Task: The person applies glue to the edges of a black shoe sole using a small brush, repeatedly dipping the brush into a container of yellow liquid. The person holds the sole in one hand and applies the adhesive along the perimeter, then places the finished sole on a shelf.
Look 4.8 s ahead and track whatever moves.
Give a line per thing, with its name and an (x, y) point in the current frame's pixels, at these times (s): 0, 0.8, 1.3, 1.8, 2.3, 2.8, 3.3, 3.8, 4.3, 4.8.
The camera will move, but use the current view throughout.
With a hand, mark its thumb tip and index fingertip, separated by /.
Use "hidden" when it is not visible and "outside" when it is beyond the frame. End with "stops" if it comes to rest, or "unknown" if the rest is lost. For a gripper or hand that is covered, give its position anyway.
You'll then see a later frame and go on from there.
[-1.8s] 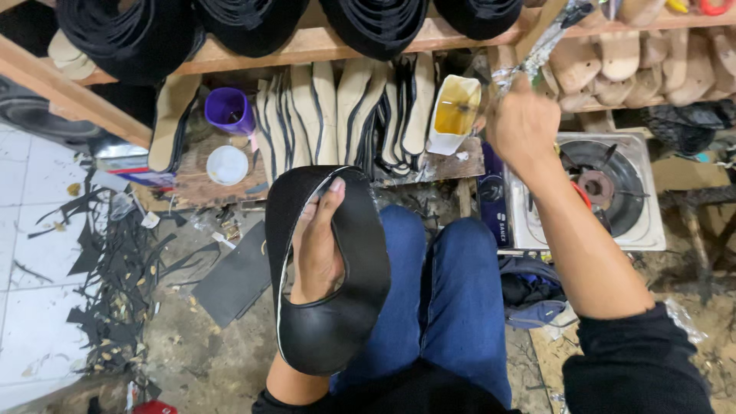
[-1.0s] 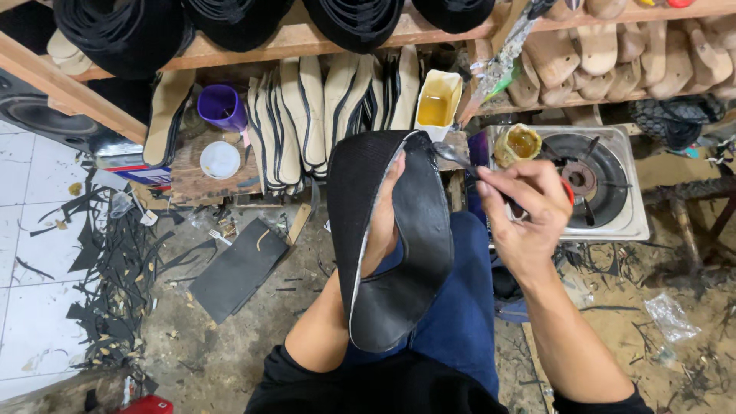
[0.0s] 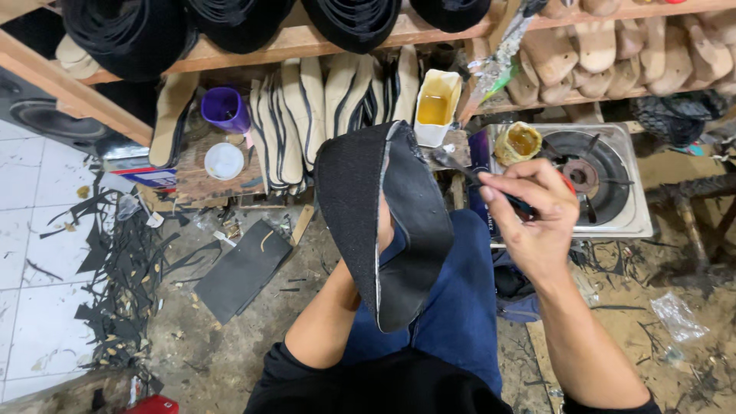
black shoe upper: (391, 228) (374, 210) (395, 209) (404, 194) (385, 192) (394, 210) (390, 217) (368, 210) (362, 215) (389, 262)
small glue brush: (475, 178) (486, 201) (515, 191) (462, 155) (468, 174) (460, 173) (462, 176) (475, 188) (474, 191) (488, 185)
left hand: (389, 167)/(407, 157) (327, 150)/(336, 130) (374, 148)/(382, 146) (423, 207)/(410, 162) (405, 193)/(389, 153) (395, 178)/(376, 151) (405, 194)/(407, 177) (385, 185)/(390, 179) (371, 182)/(377, 177) (398, 203)/(400, 186)
right hand: (483, 188)/(486, 172) (481, 209)/(483, 190) (440, 211)/(447, 193) (477, 173)/(477, 150) (481, 190)/(481, 170) (478, 192)/(479, 174) (482, 194)/(481, 176) (492, 196)/(489, 180) (493, 201)/(490, 186) (509, 197)/(509, 181)

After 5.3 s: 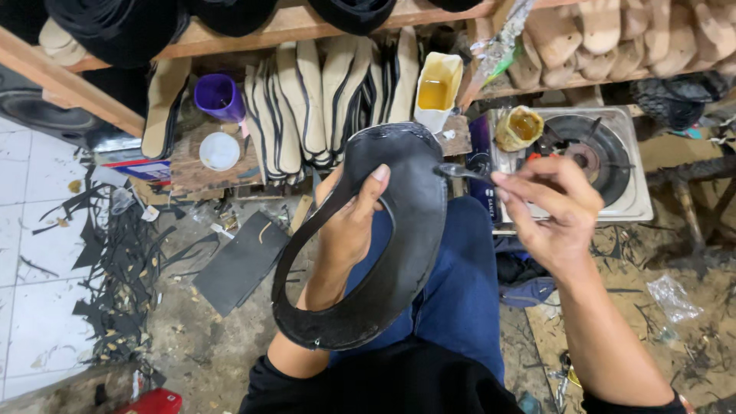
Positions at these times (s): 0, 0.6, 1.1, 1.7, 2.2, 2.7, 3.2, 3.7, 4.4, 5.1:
black shoe upper: (391, 236) (334, 189) (330, 177) (360, 163) (377, 168) (380, 172) (389, 183) (366, 157) (358, 177) (367, 130)
small glue brush: (483, 176) (442, 88) (468, 99) (467, 145) (462, 189) (461, 230) (473, 182) (465, 206) (485, 146) (502, 225)
left hand: (381, 173)/(384, 163) (376, 203)/(374, 185) (378, 183)/(379, 165) (409, 174)/(405, 184) (395, 158)/(377, 191) (373, 145)/(375, 158) (387, 147)/(379, 180) (391, 150)/(376, 179) (421, 207)/(433, 176) (397, 97)/(393, 95)
right hand: (502, 194)/(501, 178) (456, 87)/(456, 89) (478, 97)/(484, 96) (482, 162)/(486, 144) (479, 198)/(479, 182) (477, 237)/(475, 222) (489, 197)/(492, 186) (474, 215)/(477, 205) (499, 157)/(506, 145) (433, 223)/(467, 188)

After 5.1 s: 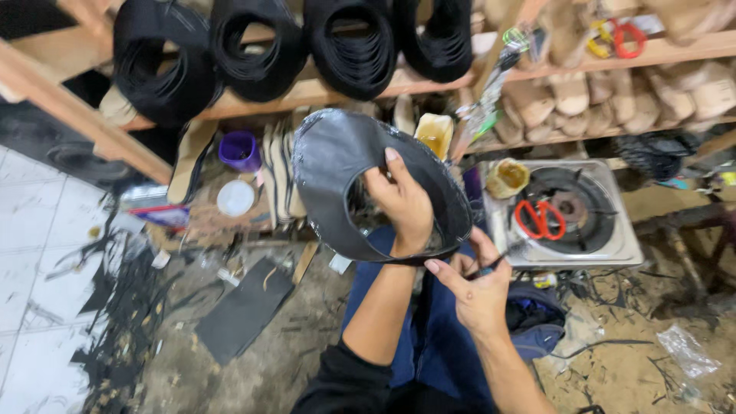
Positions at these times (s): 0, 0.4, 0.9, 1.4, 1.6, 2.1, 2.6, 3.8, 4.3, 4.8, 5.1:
black shoe upper: (368, 178) (633, 19) outside outside hidden hidden hidden hidden hidden hidden hidden
small glue brush: (495, 265) (695, 189) outside (626, 128) (500, 218) (457, 227) (468, 221) (489, 201) (484, 191) (521, 181) (525, 184)
black shoe upper: (437, 29) (437, 29) (437, 29) (437, 29) (437, 29) (452, 4) (470, 10) (381, 261) (393, 222) (380, 219) (377, 214)
left hand: (394, 151)/(392, 149) (413, 211)/(411, 183) (378, 243)/(382, 224) (377, 250)/(382, 233) (384, 221)/(389, 205) (436, 49)/(397, 53) (422, 87)/(407, 66) (435, 222)/(411, 203) (425, 236)/(420, 199) (407, 250)/(398, 215) (398, 247)/(390, 212)
right hand: (430, 263)/(460, 230) (634, 138)/(665, 125) outside (585, 120)/(612, 103) (485, 212)/(494, 199) (442, 217)/(450, 202) (450, 212)/(455, 200) (438, 223)/(457, 187) (466, 208)/(488, 178) (528, 180)/(528, 181) (536, 179)/(536, 181)

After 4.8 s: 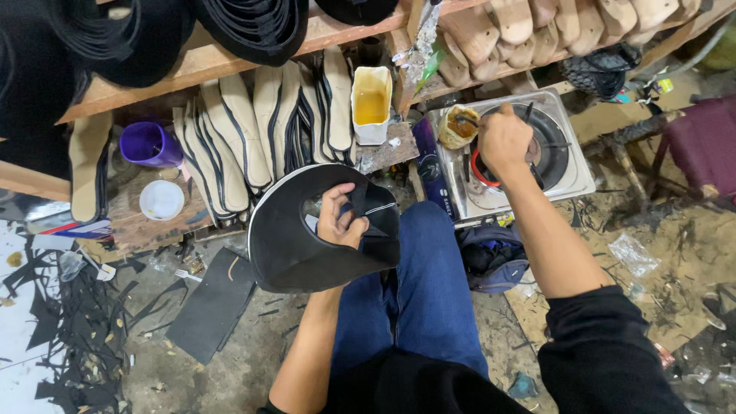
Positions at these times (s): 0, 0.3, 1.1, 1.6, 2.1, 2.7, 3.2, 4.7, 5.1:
small glue brush: (474, 124) (478, 126) (668, 64) (374, 202) (377, 217) (376, 231) (382, 226) (364, 181) (390, 222)
black shoe upper: (313, 230) (304, 229) (295, 203) (297, 212) (310, 208) (322, 250) (343, 251) (306, 204) (327, 228)
left hand: (367, 222)/(351, 187) (357, 221)/(341, 185) (346, 213)/(332, 180) (341, 224)/(334, 193) (342, 223)/(333, 192) (335, 231)/(325, 191) (345, 232)/(327, 194) (337, 216)/(328, 178) (341, 226)/(332, 185)
right hand: (480, 122)/(481, 122) (489, 119)/(489, 122) (647, 89)/(652, 56) (384, 212)/(373, 201) (392, 220)/(394, 213) (392, 232)/(386, 226) (403, 233)/(391, 228) (385, 200)/(370, 184) (406, 226)/(398, 222)

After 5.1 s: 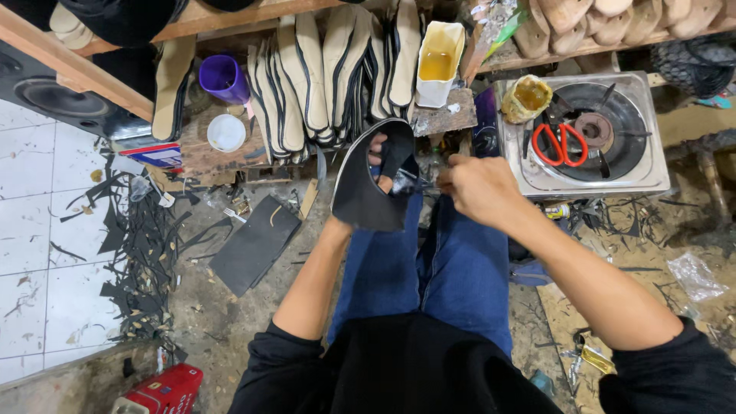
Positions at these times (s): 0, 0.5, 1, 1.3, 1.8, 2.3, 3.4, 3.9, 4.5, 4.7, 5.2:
small glue brush: (435, 186) (491, 137) (447, 155) (448, 160) (450, 156) (433, 173) (467, 63) (477, 73) (490, 87) (509, 79) (488, 123)
black shoe upper: (373, 178) (340, 183) (378, 234) (420, 270) (406, 243) (393, 247) (344, 179) (326, 220) (347, 128) (330, 92) (345, 78)
left hand: (385, 181)/(384, 139) (380, 173)/(371, 147) (407, 178)/(386, 159) (417, 188)/(402, 168) (419, 172)/(420, 171) (413, 180)/(404, 204) (384, 185)/(382, 175) (357, 183)/(362, 181) (366, 147)/(371, 147) (381, 139)/(391, 133) (412, 142)/(427, 135)
right hand: (450, 192)/(443, 188) (491, 154)/(492, 131) (420, 192)/(470, 121) (431, 190)/(469, 118) (427, 190)/(464, 117) (425, 198)/(472, 116) (474, 73)/(478, 65) (448, 64)/(454, 61) (492, 94)/(495, 87) (518, 90)/(518, 81) (500, 137)/(506, 117)

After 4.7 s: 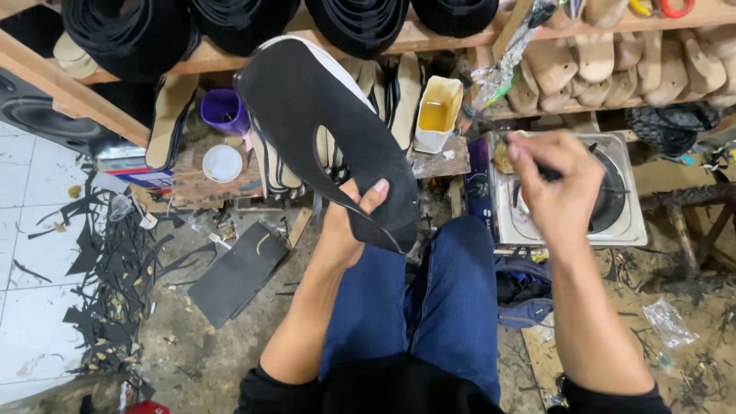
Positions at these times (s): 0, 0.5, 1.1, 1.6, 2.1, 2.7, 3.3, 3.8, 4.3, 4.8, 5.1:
small glue brush: (506, 140) (486, 182) (476, 191) (481, 200) (467, 208) (480, 211) (469, 229) (469, 165) (440, 114) (472, 124) (507, 138)
black shoe upper: (333, 138) (352, 129) (354, 163) (355, 204) (366, 260) (404, 281) (403, 255) (319, 213) (298, 274) (327, 293) (389, 245)
left hand: (381, 186)/(391, 180) (413, 194)/(428, 187) (405, 189)/(415, 174) (389, 177)/(394, 163) (365, 168)/(356, 202) (365, 167)/(364, 161) (339, 174)/(338, 149) (403, 196)/(413, 184) (372, 210)/(356, 185) (352, 187)/(353, 175) (383, 186)/(388, 166)
right hand: (514, 151)/(514, 143) (498, 195)/(505, 178) (492, 208)/(496, 194) (495, 211)/(498, 196) (483, 221)/(485, 207) (494, 221)/(496, 208) (489, 236)/(486, 219) (489, 178)/(489, 163) (458, 114)/(460, 114) (483, 126)/(488, 126) (516, 155)/(520, 139)

